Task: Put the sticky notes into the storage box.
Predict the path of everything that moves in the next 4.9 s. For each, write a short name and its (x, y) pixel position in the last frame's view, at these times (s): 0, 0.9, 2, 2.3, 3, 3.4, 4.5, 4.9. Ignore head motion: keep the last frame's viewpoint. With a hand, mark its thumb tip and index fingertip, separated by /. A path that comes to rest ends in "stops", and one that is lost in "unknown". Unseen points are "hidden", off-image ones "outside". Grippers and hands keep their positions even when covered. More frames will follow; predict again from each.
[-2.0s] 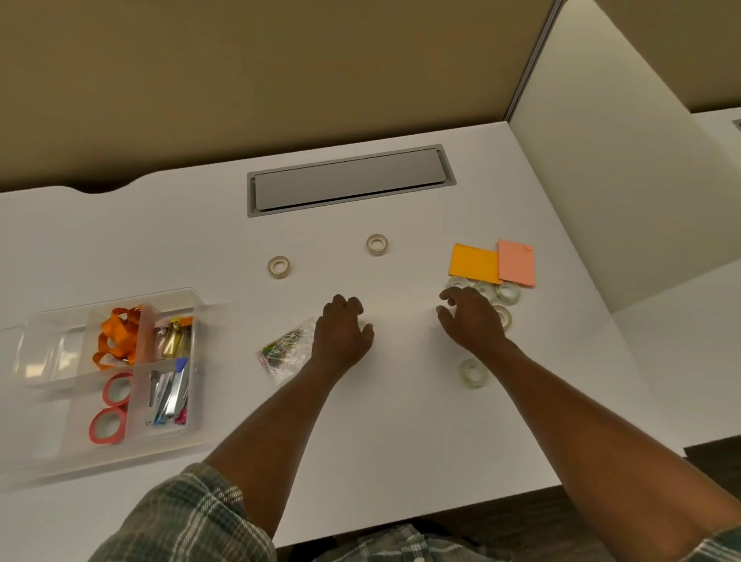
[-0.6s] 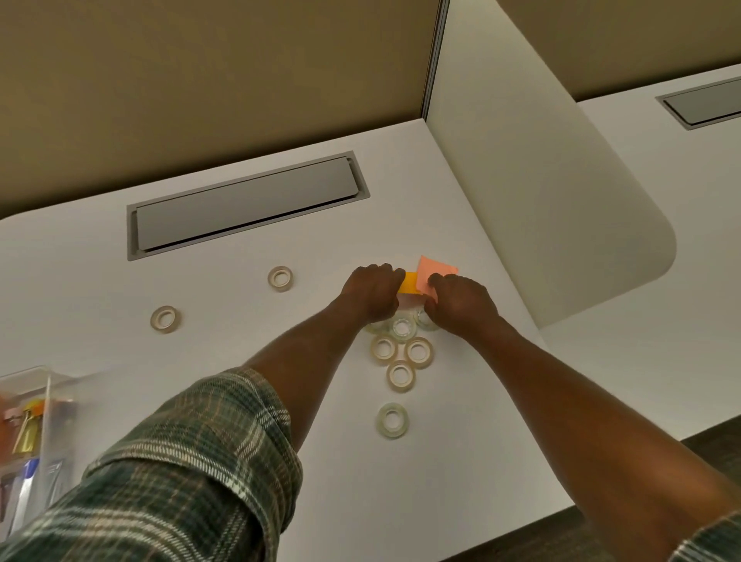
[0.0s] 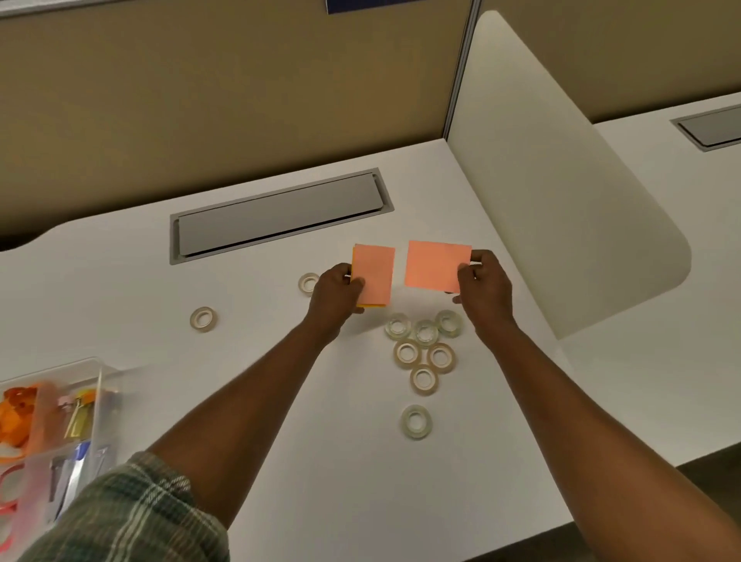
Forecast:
yellow and pink sticky note pad: (372, 276) (172, 390) outside outside outside hidden hidden hidden
pink sticky note pad: (438, 267) (206, 354) (8, 447) outside outside outside outside outside
left hand: (356, 282)/(360, 278) (199, 381)/(207, 364) (35, 488)/outside (11, 488)/outside outside outside outside (106, 446)/(101, 421)
right hand: (465, 269)/(461, 262) (237, 367)/(247, 361) (46, 418)/(37, 375) outside outside outside outside (166, 458)/(183, 422)

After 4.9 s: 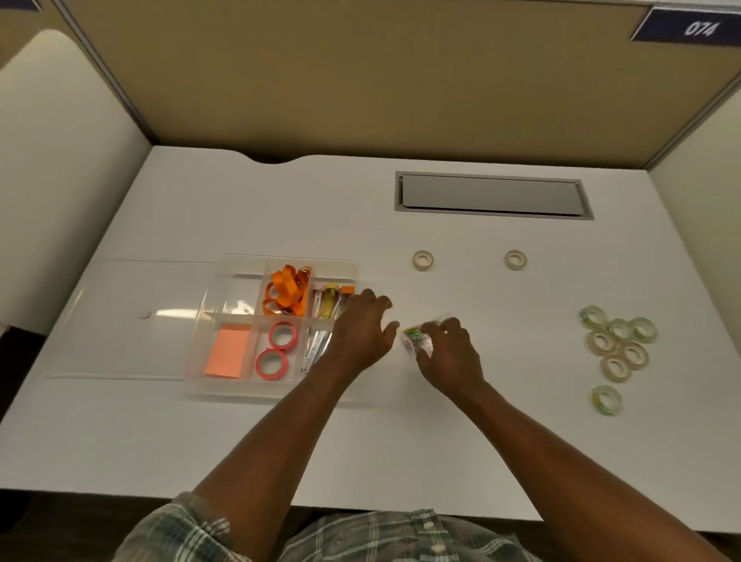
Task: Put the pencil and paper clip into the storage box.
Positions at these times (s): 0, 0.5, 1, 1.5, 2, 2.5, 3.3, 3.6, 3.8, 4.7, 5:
clear bag of paper clips: (418, 338) (433, 342) (437, 353) (441, 351) (435, 338) (403, 301) (258, 312) (225, 324) (225, 329) (226, 335) (228, 337)
short black pencil: (455, 352) (463, 350) (483, 354) (476, 342) (467, 307) (430, 273) (282, 306) (250, 312) (244, 318) (228, 333) (212, 366)
left hand: (396, 323)/(387, 306) (432, 376)/(421, 354) (428, 370)/(402, 353) (424, 367)/(424, 362) (431, 354)/(422, 347) (399, 312)/(399, 301) (238, 318)/(233, 301) (213, 333)/(210, 313) (210, 331)/(206, 318) (229, 313)/(225, 326) (224, 334)/(213, 341)
right hand: (418, 351)/(426, 331) (463, 374)/(467, 370) (484, 372)/(487, 357) (470, 343)/(468, 348) (463, 312)/(455, 311) (424, 278)/(413, 279) (268, 309)/(276, 308) (240, 318)/(248, 318) (232, 327)/(244, 328) (222, 330)/(233, 338) (229, 358)/(234, 345)

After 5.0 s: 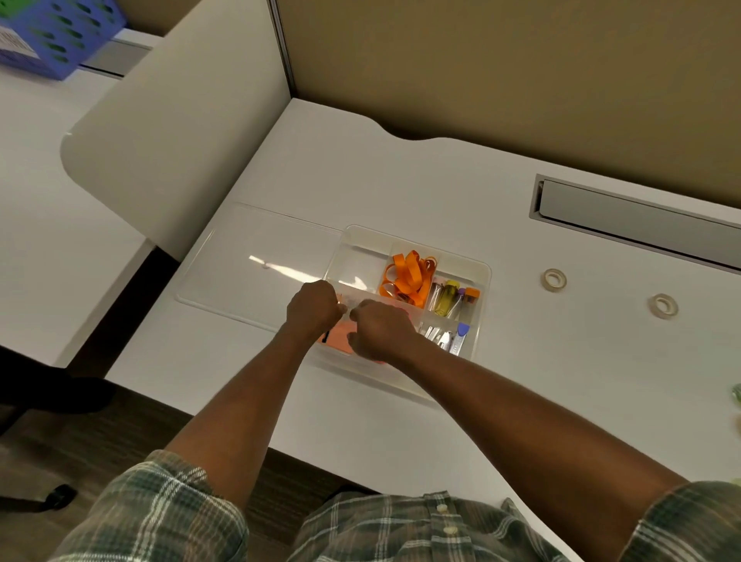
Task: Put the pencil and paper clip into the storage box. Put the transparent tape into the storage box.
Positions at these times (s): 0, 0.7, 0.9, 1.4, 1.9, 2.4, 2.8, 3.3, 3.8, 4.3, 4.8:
beige-core transparent tape roll: (662, 306) (662, 306) (662, 306) (662, 306) (662, 306) (662, 306) (668, 315) (627, 370) (501, 306) (385, 267) (377, 269)
left hand: (344, 306)/(331, 310) (346, 310)/(336, 310) (365, 294)/(349, 300) (483, 302)/(470, 313) (584, 348)/(568, 338) (558, 337)/(572, 298) (559, 331)/(566, 304) (550, 366)/(560, 361) (473, 312)/(485, 293) (348, 279)/(356, 274) (362, 276)/(360, 270)
right hand: (350, 332)/(353, 320) (352, 341)/(350, 327) (368, 332)/(367, 317) (495, 345)/(495, 330) (618, 386)/(619, 370) (658, 371)/(669, 331) (668, 347)/(660, 329) (640, 387)/(624, 369) (508, 308)/(506, 297) (388, 263)/(389, 259) (382, 268)/(383, 259)

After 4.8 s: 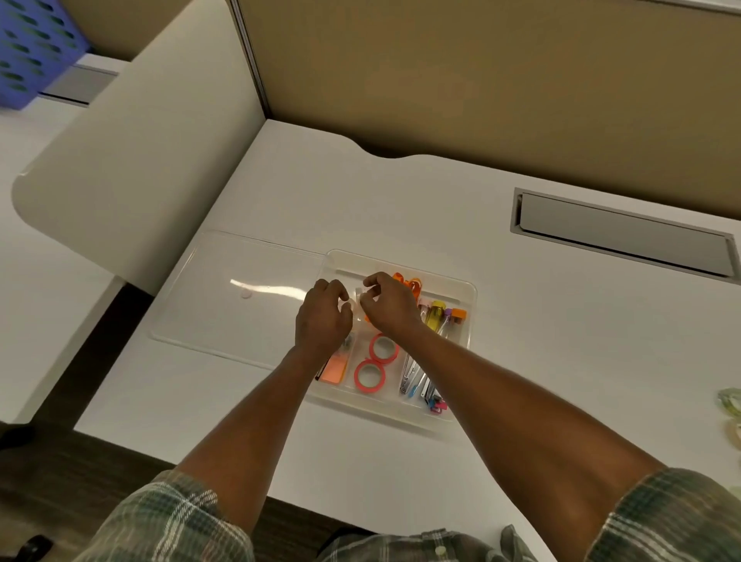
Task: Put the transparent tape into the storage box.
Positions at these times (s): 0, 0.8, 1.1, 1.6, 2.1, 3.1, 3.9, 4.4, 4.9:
beige-core transparent tape roll: (360, 297) (378, 301) hidden hidden hidden hidden hidden hidden hidden
green-core transparent tape roll: outside outside outside (726, 497) (711, 490) (489, 347) (335, 293) (346, 288) (335, 294)
beige-core transparent tape roll: outside outside outside outside outside (548, 363) (372, 283) (355, 281) (340, 279)
left hand: (346, 304)/(343, 298) (521, 326)/(518, 316) (623, 370)/(619, 358) outside/(737, 453) (732, 516)/(721, 481) (508, 363)/(495, 333) (349, 304)/(331, 280) (359, 300)/(346, 276) (493, 316)/(484, 288)
right hand: (365, 294)/(366, 284) (535, 336)/(537, 321) (644, 391)/(645, 377) outside outside (549, 362)/(548, 353) (361, 286)/(369, 268) (373, 291)/(380, 275) (503, 316)/(508, 303)

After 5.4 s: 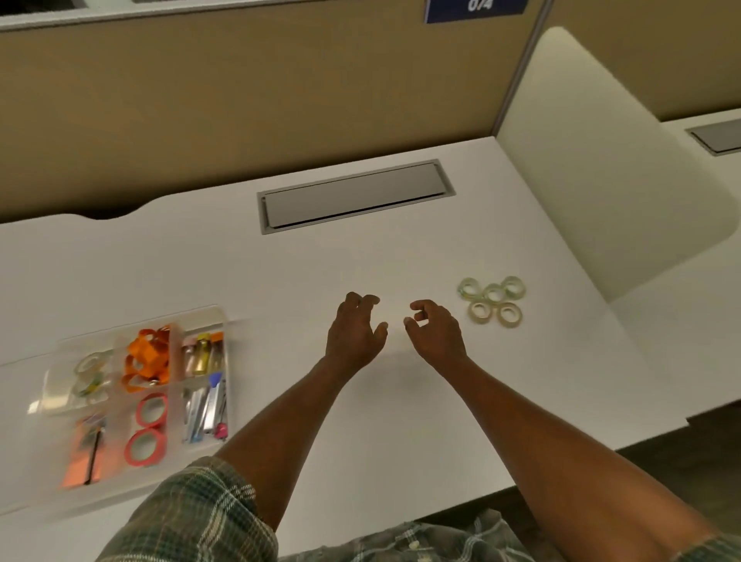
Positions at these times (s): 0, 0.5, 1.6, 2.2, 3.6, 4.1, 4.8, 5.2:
beige-core transparent tape roll: (480, 311) (480, 311) (371, 335) (130, 357) (89, 361) stops
beige-core transparent tape roll: (509, 314) (509, 313) (412, 330) (187, 328) (113, 355) stops
green-core transparent tape roll: (494, 294) (494, 294) (494, 294) (494, 294) (494, 294) (494, 294) (494, 294) (484, 307)
left hand: (385, 326)/(376, 301) (471, 345)/(471, 307) (377, 339)/(369, 317) (127, 364)/(106, 351) (203, 338)/(188, 322) (374, 322)/(363, 307) (472, 340)/(475, 301) (464, 331)/(461, 313)
right hand: (407, 320)/(412, 310) (497, 333)/(511, 311) (405, 341)/(409, 317) (156, 346)/(170, 324) (225, 330)/(233, 310) (402, 317)/(404, 307) (490, 318)/(494, 293) (486, 323)/(483, 306)

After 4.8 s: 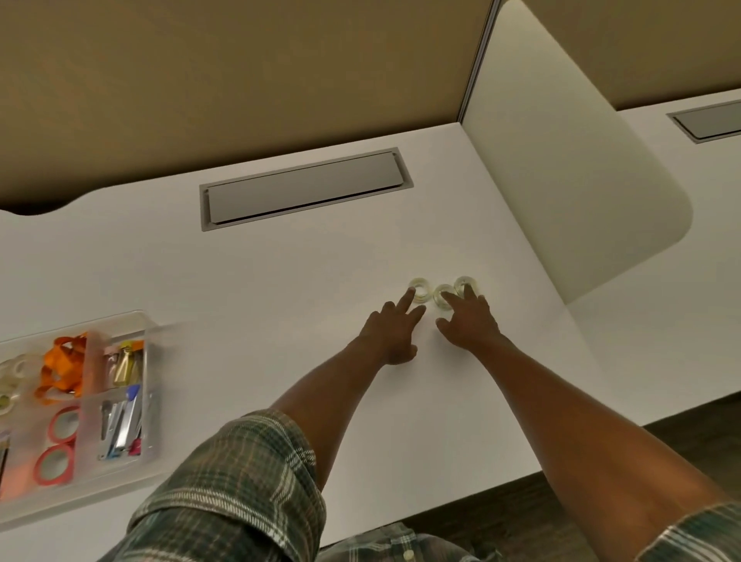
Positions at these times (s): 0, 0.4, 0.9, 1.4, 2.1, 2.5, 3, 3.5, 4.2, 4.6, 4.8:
green-core transparent tape roll: (419, 290) (407, 296) (327, 333) (233, 377) (218, 364) (125, 380) outside outside hidden hidden hidden
green-core transparent tape roll: (445, 297) (432, 310) (322, 345) (261, 364) (188, 336) (143, 320) outside outside hidden hidden hidden
green-core transparent tape roll: (465, 286) (452, 296) (337, 322) (276, 337) (274, 341) (274, 341) (274, 341) (274, 341) (274, 341) (281, 341) (285, 347)
left hand: (414, 347)/(421, 305) (407, 337)/(406, 317) (282, 371)/(286, 356) (227, 391)/(217, 381) (203, 398)/(208, 368) (188, 393)/(182, 357) outside outside (187, 400)/(176, 365) (242, 433)/(230, 388) (236, 441)/(227, 396)
right hand: (437, 322)/(445, 294) (432, 327)/(432, 309) (319, 359)/(324, 345) (262, 378)/(269, 367) (177, 330)/(188, 347) (127, 312)/(140, 324) outside outside (260, 370)/(269, 338) (286, 371)/(287, 343) (295, 362)/(292, 343)

